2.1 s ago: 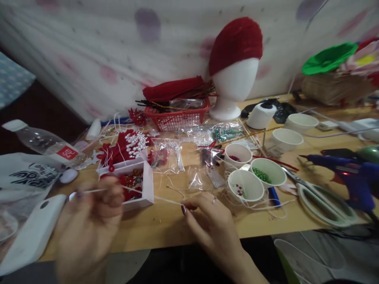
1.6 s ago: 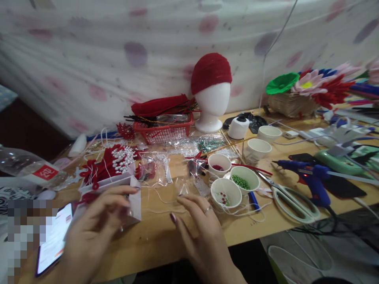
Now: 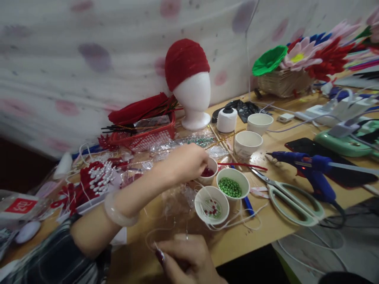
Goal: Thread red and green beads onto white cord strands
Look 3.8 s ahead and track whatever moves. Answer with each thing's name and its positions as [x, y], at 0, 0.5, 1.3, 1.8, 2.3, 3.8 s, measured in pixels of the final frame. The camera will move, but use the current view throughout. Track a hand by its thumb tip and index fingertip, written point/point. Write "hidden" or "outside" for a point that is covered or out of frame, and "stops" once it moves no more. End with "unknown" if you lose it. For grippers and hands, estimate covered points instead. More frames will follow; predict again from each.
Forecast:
white cord strand: [148, 235] [144, 246] [135, 240] [130, 241] [133, 241] [137, 241]
red bead: hidden [142, 245] [129, 250] [120, 258] [125, 259] [134, 266]
left hand: [201, 163]/[202, 170] [139, 244]/[148, 239] [128, 244]/[135, 242] [121, 252]/[129, 252] [126, 254]/[134, 250] [133, 268]/[142, 259]
right hand: [161, 253]/[147, 252] [148, 258]/[129, 257] [136, 258]/[121, 266] [130, 269]/[118, 272] [134, 267]/[127, 277] [143, 275]/outside

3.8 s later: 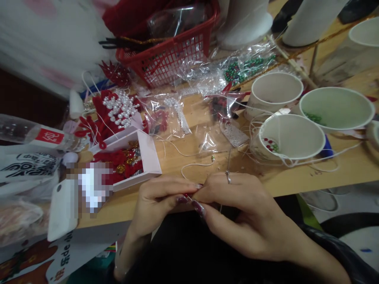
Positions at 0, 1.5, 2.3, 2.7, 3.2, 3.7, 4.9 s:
white cord strand: [187, 174] [189, 171] [198, 174] [200, 173] [203, 179] [204, 187] [202, 195]
red bead: [188, 195] [194, 193] [191, 178] [193, 181] hidden hidden [196, 176]
left hand: [188, 196]/[198, 190] [192, 195]/[201, 188] [198, 183]/[194, 159] [201, 183]/[196, 181] [201, 183]/[202, 175] [200, 179]/[198, 174] [199, 179]/[197, 177]
right hand: [202, 204]/[195, 216] [204, 200]/[203, 217] [198, 181]/[186, 186] [202, 184]/[186, 186] [203, 183]/[187, 185] [203, 181]/[188, 184] [202, 180]/[195, 185]

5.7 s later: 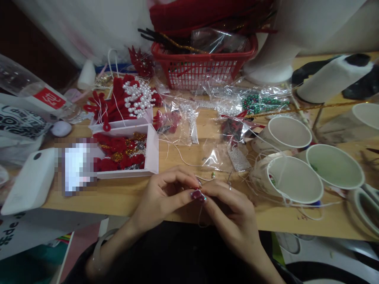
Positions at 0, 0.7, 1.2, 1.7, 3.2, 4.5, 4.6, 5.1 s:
white cord strand: [201, 210] [198, 210] [194, 211] [183, 212] [198, 203] [191, 178] [189, 179] [213, 185]
red bead: [198, 189] hidden hidden hidden [215, 188] [219, 178] stops
left hand: [201, 191]/[200, 189] [191, 184]/[197, 189] [189, 189]/[193, 195] [147, 210]/[154, 199] [200, 195]/[199, 203] [148, 174]/[140, 203] [145, 177]/[133, 211] [206, 195]/[217, 188]
right hand: [201, 196]/[191, 194] [196, 199]/[187, 189] [196, 198]/[186, 194] [200, 204]/[193, 204] [214, 209]/[208, 204] [218, 195]/[211, 197] [213, 199]/[203, 201] [214, 197]/[206, 203]

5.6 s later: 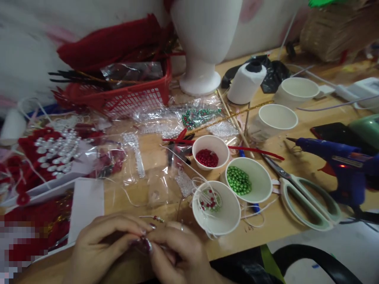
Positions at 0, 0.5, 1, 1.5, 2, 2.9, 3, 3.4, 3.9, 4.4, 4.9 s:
white cord strand: [144, 219] [114, 242] [109, 255] [109, 256] [109, 257] [118, 270] [118, 271] [124, 269] [137, 257] [136, 259] [130, 261]
red bead: [155, 218] [147, 228] hidden hidden hidden hidden hidden hidden hidden hidden [138, 234]
clear plastic bag of small beads: [120, 156] [120, 156] [138, 152] [130, 152] [129, 151] [135, 152] stops
left hand: [141, 230]/[141, 237] [68, 181]/[94, 167] [144, 170]/[147, 158] [136, 157]/[134, 157] [98, 157]/[100, 154] [120, 239]/[127, 217] [121, 237]/[125, 216] [125, 238]/[133, 215] [139, 213]/[134, 210] [139, 216]/[139, 202] [127, 249]/[139, 203]
right hand: [151, 247]/[140, 250] [147, 240]/[146, 233] [142, 247]/[144, 238] [142, 251]/[145, 239] [142, 250]/[145, 243] [135, 246]/[126, 251] [134, 245]/[126, 253] [135, 249]/[127, 257] [140, 244]/[131, 251] [140, 247]/[133, 256] [137, 260]/[132, 280]

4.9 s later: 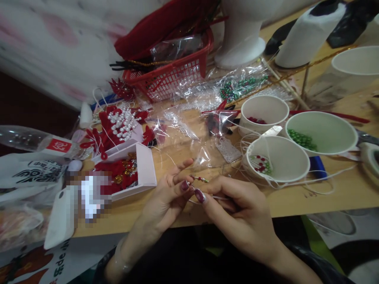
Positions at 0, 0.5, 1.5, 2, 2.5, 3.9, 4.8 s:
white cord strand: [193, 196] [193, 195] [187, 188] [187, 185] [185, 182] [185, 180] [188, 185]
left hand: [192, 182]/[189, 161] [194, 186]/[189, 161] [192, 193]/[164, 162] [186, 189]/[160, 168] unknown
right hand: [200, 194]/[198, 207] [199, 195]/[197, 207] [197, 192]/[184, 195] [192, 195]/[183, 196] [204, 185]/[197, 173] [192, 186]/[184, 189] [194, 196]/[192, 205]

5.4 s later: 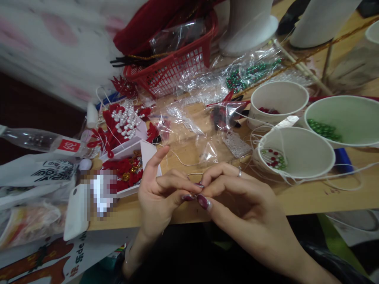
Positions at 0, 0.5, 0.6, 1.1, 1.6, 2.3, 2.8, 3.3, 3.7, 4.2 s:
white cord strand: [194, 185] [193, 184] [192, 184] [192, 181] [191, 179] [191, 181] [188, 182] [188, 185] [182, 193] [163, 190]
left hand: [190, 191]/[166, 147] [190, 195]/[165, 147] [189, 194]/[164, 147] [186, 188]/[170, 146] [184, 181]/[166, 147] [182, 185]/[158, 148] [186, 183]/[151, 151] [186, 188]/[146, 155] [178, 194]/[134, 174] [117, 192]/[59, 232]
right hand: [202, 197]/[198, 207] [202, 199]/[200, 210] [203, 199]/[198, 209] [202, 195]/[194, 202] [200, 190]/[189, 190] [200, 190]/[187, 193] [195, 190]/[185, 193] [191, 192]/[186, 194] [191, 200]/[188, 205] [217, 179]/[210, 177]

